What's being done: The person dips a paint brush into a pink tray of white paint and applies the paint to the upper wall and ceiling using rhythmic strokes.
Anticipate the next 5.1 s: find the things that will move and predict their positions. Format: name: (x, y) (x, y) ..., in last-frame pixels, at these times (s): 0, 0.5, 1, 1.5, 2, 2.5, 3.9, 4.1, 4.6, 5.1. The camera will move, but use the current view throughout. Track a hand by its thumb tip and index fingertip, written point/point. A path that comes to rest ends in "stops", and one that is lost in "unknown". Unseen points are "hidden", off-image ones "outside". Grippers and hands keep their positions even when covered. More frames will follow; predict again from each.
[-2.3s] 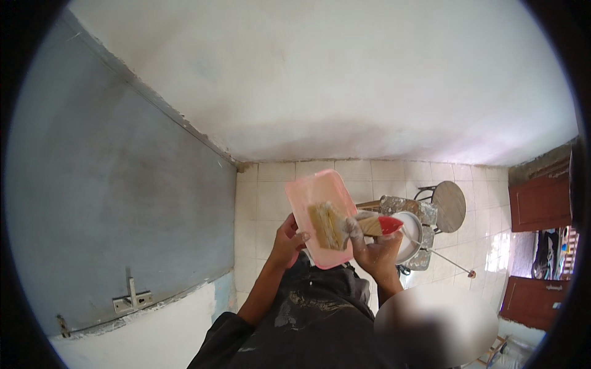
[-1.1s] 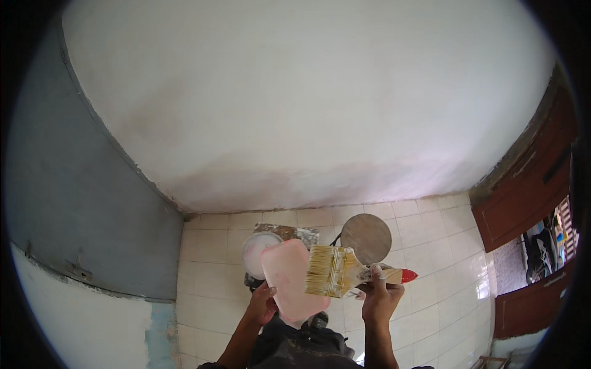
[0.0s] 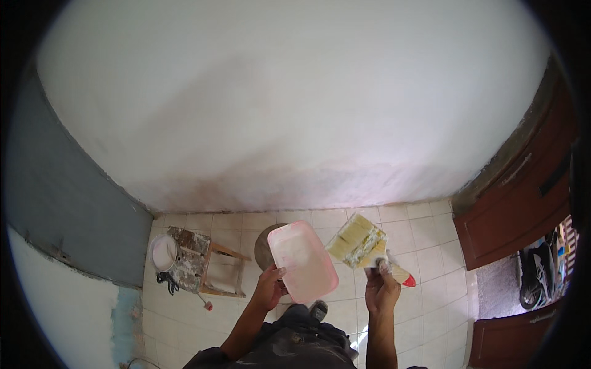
pink plastic paint tray: (302, 262) (305, 235) (306, 200) (313, 192) (303, 188) (307, 184) (347, 171) (347, 173) (350, 173) (351, 170)
wide paint brush with red-tipped handle: (375, 253) (366, 137) (335, 130) (349, 86) (349, 77) (343, 140) (371, 147) stops
left hand: (280, 270)/(286, 260) (293, 246)/(293, 237) (297, 209)/(293, 205) (304, 200)/(302, 198) (295, 195)/(292, 194) (300, 190)/(298, 188) (339, 177)/(335, 172) (338, 177)/(334, 176) (342, 178)/(338, 176) (346, 174)/(341, 173)
right hand: (384, 264)/(383, 254) (367, 152)/(365, 139) (338, 136)/(333, 129) (349, 97)/(348, 86) (351, 87)/(349, 75) (345, 146)/(342, 138) (371, 145)/(371, 145) stops

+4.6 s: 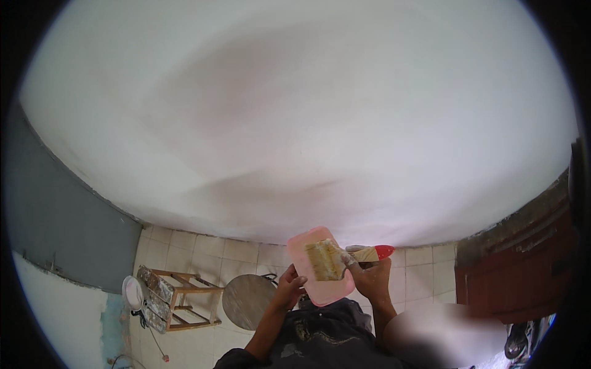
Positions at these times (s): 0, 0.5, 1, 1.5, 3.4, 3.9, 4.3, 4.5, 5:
pink plastic paint tray: (320, 267) (322, 264) (312, 261) (317, 263) (325, 259) (323, 256) (325, 255) (326, 257) (278, 266)
wide paint brush with red-tipped handle: (346, 257) (345, 255) (343, 252) (344, 256) (335, 255) (324, 257) (325, 254) (328, 256) (262, 268)
left hand: (304, 279)/(306, 264) (309, 276)/(311, 262) (296, 271)/(297, 257) (298, 272)/(301, 257) (309, 270)/(311, 254) (308, 267)/(310, 254) (311, 266)/(311, 252) (311, 267)/(312, 254) (255, 272)/(266, 264)
right hand: (347, 256)/(349, 252) (345, 254)/(346, 249) (343, 251)/(345, 246) (343, 256)/(345, 250) (333, 256)/(338, 251) (317, 261)/(324, 255) (317, 258)/(323, 251) (321, 258)/(323, 249) (257, 280)/(260, 268)

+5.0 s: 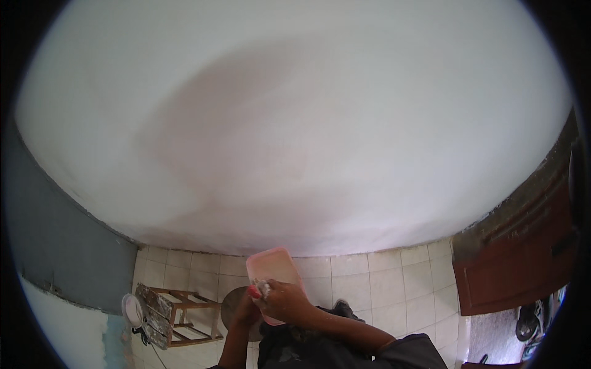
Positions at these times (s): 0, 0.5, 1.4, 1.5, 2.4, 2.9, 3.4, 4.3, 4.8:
pink plastic paint tray: (276, 284) (260, 291) (267, 296) (274, 296) (274, 280) (290, 286) (298, 291) (298, 287) (304, 289)
wide paint brush with red-tipped handle: (261, 290) (250, 290) (254, 295) (258, 292) (302, 275) (399, 224) (382, 208) (376, 227) (419, 190)
left hand: (255, 291)/(264, 283) (238, 295)/(249, 286) (242, 297)/(252, 287) (247, 299)/(257, 288) (253, 288)/(267, 276) (268, 295)/(282, 285) (278, 304)/(290, 292) (279, 299)/(290, 287) (286, 303)/(297, 289)
right hand: (257, 301)/(259, 289) (249, 298)/(252, 286) (249, 306)/(255, 294) (252, 304)/(258, 293) (300, 272)/(300, 268) (402, 228)/(408, 217) (385, 219)/(386, 204) (378, 236)/(376, 224) (421, 200)/(423, 184)

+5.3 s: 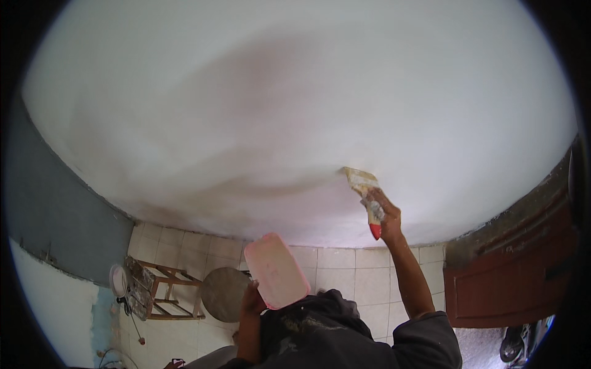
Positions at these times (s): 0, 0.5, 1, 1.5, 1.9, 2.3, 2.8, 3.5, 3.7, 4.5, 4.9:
pink plastic paint tray: (276, 270) (277, 269) (287, 260) (289, 261) (309, 256) (325, 243) (322, 262) (306, 261) (325, 262) (360, 253) (367, 252)
wide paint brush with red-tipped handle: (368, 198) (364, 197) (386, 179) (350, 231) (375, 245) (365, 246) (327, 244) (311, 271) (343, 259) (391, 254) (385, 248)
right hand: (369, 210)/(369, 195) (364, 211)/(368, 194) (385, 187)/(389, 172) (350, 238)/(351, 232) (373, 245)/(377, 241) (362, 242)/(363, 238) (318, 245)/(324, 242) (307, 272)/(314, 268) (336, 258)/(338, 253) (387, 260)/(386, 253) (382, 251)/(384, 245)

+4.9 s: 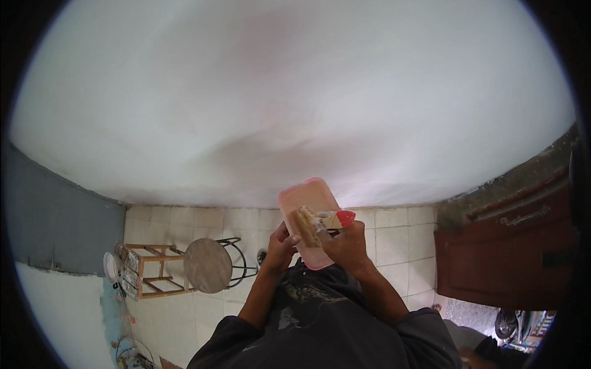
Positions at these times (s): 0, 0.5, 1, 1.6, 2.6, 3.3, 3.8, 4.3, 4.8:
pink plastic paint tray: (313, 223) (323, 228) (332, 239) (338, 257) (314, 265) (307, 257) (304, 249) stops
wide paint brush with red-tipped handle: (322, 222) (349, 229) (369, 236) (344, 246) (323, 264) (318, 276) (319, 266) (301, 267) (308, 267)
left hand: (297, 238)/(299, 219) (308, 241)/(310, 221) (314, 254)/(317, 233) (323, 272)/(322, 246) (297, 282)/(300, 257) (289, 272)/(295, 249) (284, 264)/(291, 240) (284, 264)/(291, 239) (281, 267)/(289, 243)
right hand: (317, 226)/(321, 218) (344, 232)/(348, 231) (363, 238)/(364, 230) (338, 249)/(341, 242) (319, 270)/(321, 261) (312, 281)/(315, 272) (311, 270)/(315, 261) (296, 271)/(297, 259) (296, 271)/(300, 260)

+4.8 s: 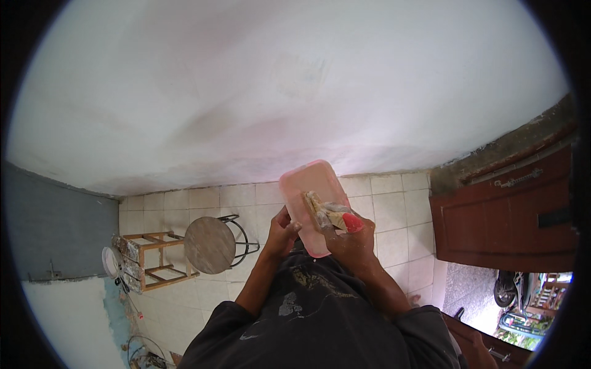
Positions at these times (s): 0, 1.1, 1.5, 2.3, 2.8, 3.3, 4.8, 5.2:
pink plastic paint tray: (317, 208) (355, 170) (383, 164) (371, 179) (374, 176) (375, 182) (382, 185) (387, 189)
wide paint brush with red-tipped handle: (331, 216) (377, 175) (429, 145) (469, 132) (457, 104) (512, 68) (455, 107) (524, 75)
left hand: (300, 224)/(302, 201) (348, 186)/(340, 171) (374, 177)/(367, 165) (364, 196)/(356, 182) (368, 192)/(360, 180) (370, 199)/(362, 185) (376, 202)/(369, 187) (380, 206)/(373, 191)
right hand: (320, 221)/(323, 210) (377, 180)/(376, 173) (437, 139)/(432, 140) (467, 137)/(472, 128) (456, 117)/(460, 101) (507, 81)/(518, 68) (455, 116)/(457, 101) (515, 86)/(524, 79)

